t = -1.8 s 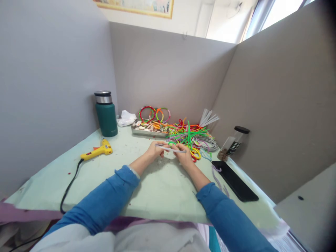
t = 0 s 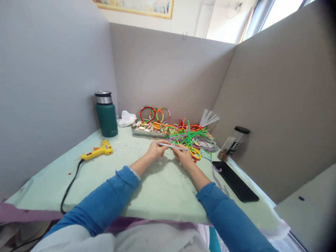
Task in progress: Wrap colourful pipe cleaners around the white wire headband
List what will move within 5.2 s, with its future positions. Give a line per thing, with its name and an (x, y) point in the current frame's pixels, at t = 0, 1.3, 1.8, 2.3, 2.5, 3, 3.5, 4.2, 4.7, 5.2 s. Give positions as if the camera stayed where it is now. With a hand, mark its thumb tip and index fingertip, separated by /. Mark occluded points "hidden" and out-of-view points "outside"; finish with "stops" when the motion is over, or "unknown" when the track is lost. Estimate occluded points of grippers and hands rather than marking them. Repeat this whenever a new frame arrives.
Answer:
white wire headband: (173, 146) (172, 145) (173, 144) (177, 138) (178, 137) (179, 136) (180, 135) (176, 138) (166, 144) (167, 147)
left hand: (170, 147)/(170, 146) (170, 147)/(167, 150) (171, 146)/(168, 152) (170, 147)/(170, 148) (171, 148)/(172, 146) (170, 149)/(174, 146) (170, 149)/(173, 147) (172, 147)/(170, 148) stops

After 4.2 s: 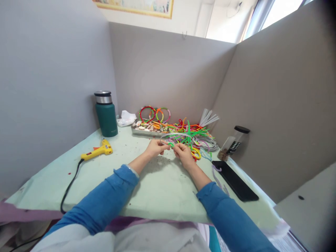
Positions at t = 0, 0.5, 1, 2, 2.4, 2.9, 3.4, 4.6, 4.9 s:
white wire headband: (176, 137) (166, 144) (167, 147) (175, 145) (176, 141) (175, 142) (174, 147) (176, 145) (177, 140)

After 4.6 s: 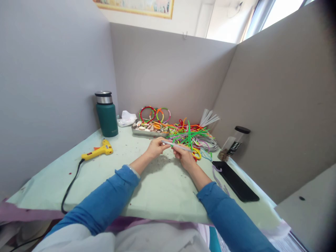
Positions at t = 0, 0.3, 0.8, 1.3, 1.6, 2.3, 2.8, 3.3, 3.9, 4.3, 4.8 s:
white wire headband: (176, 146) (177, 140) (175, 145) (173, 147) (177, 142) (181, 137) (183, 136) (180, 137) (172, 145) (171, 148) (176, 138)
left hand: (171, 146)/(171, 143) (170, 146)/(170, 145) (170, 147)/(168, 149) (170, 147)/(168, 152) (171, 146)/(172, 150) (171, 149)/(174, 145) (173, 149)/(174, 147) (172, 146)/(172, 147) (167, 146)/(167, 150) (169, 145)/(168, 147) (171, 147)/(171, 144)

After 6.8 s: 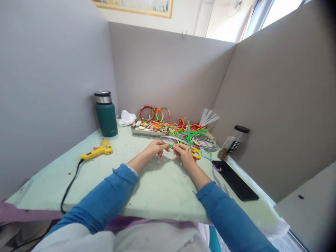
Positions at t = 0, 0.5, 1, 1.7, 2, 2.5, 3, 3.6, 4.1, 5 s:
white wire headband: (176, 140) (180, 134) (182, 133) (179, 132) (179, 131) (175, 138) (174, 144) (179, 135) (179, 137) (171, 143)
left hand: (170, 145)/(169, 150) (171, 147)/(173, 144) (170, 150)/(174, 146) (172, 149)/(173, 147) (172, 146)/(172, 145) (167, 143)/(168, 148) (169, 144)/(167, 145) (171, 147)/(171, 144) (170, 145)/(172, 143) (168, 145)/(166, 150)

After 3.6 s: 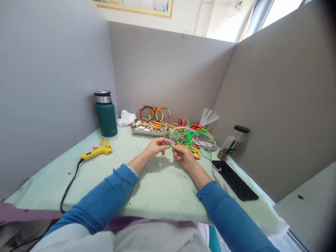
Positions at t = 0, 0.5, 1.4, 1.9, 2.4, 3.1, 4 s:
white wire headband: (179, 135) (179, 137) (171, 143) (169, 142) (179, 135) (180, 133) (170, 152)
left hand: (171, 147)/(171, 144) (170, 145)/(172, 143) (168, 145)/(166, 150) (169, 145)/(165, 150) (169, 143)/(170, 144) stops

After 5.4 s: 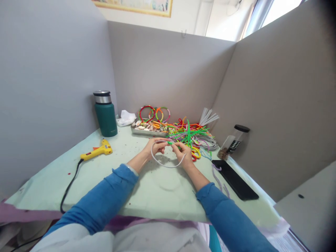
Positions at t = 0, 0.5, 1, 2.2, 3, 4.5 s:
white wire headband: (169, 154) (160, 153) (160, 155) (164, 159) (160, 156) (173, 158)
left hand: (169, 144)/(170, 141) (166, 139)/(169, 140) (168, 144)/(169, 143) (169, 146)/(171, 144) (165, 141)/(167, 141) (168, 149)/(167, 151)

